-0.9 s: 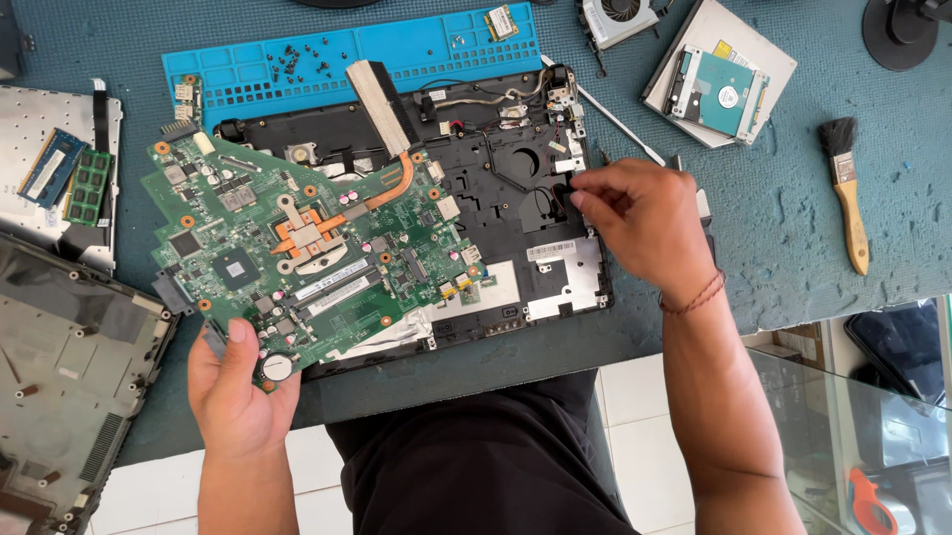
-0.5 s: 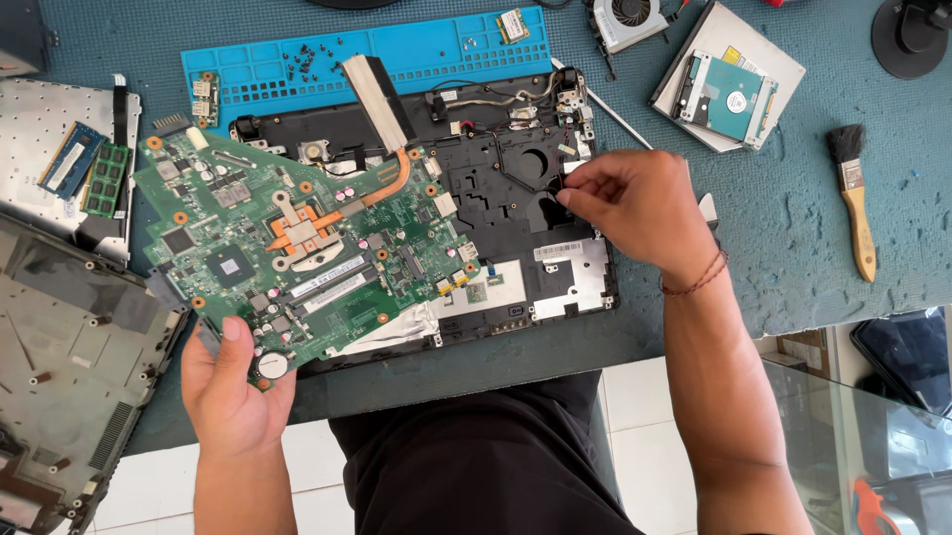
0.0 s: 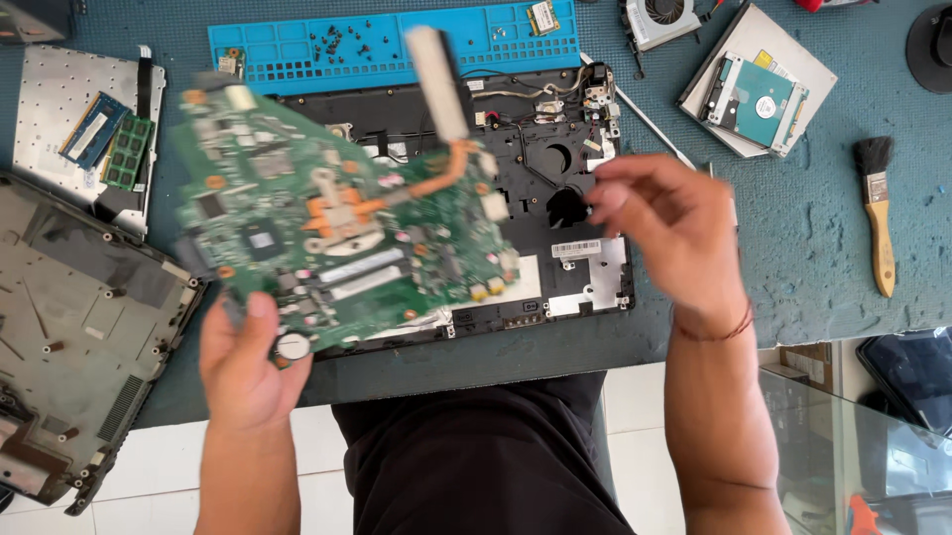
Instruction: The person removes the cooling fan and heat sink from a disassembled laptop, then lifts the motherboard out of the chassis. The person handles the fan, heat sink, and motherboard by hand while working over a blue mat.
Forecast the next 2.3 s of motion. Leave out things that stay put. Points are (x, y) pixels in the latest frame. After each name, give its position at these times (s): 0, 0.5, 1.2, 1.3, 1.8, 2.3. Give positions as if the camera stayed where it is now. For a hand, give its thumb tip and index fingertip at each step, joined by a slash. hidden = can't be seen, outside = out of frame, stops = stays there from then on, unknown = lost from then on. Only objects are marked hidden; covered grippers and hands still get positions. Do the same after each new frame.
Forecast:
green laptop motherboard with copper heat sink: (342, 214) (428, 129) (469, 205) stops
left hand: (265, 300)/(272, 255) (328, 197)/(330, 211) (376, 259)/(373, 279) (381, 256)/(375, 281) (378, 258)/(379, 289) (372, 226)/(371, 261)
right hand: (602, 194)/(596, 174) (576, 182)/(578, 141) (587, 250)/(609, 216) (582, 248)/(604, 217) (588, 241)/(598, 193) (606, 242)/(610, 194)

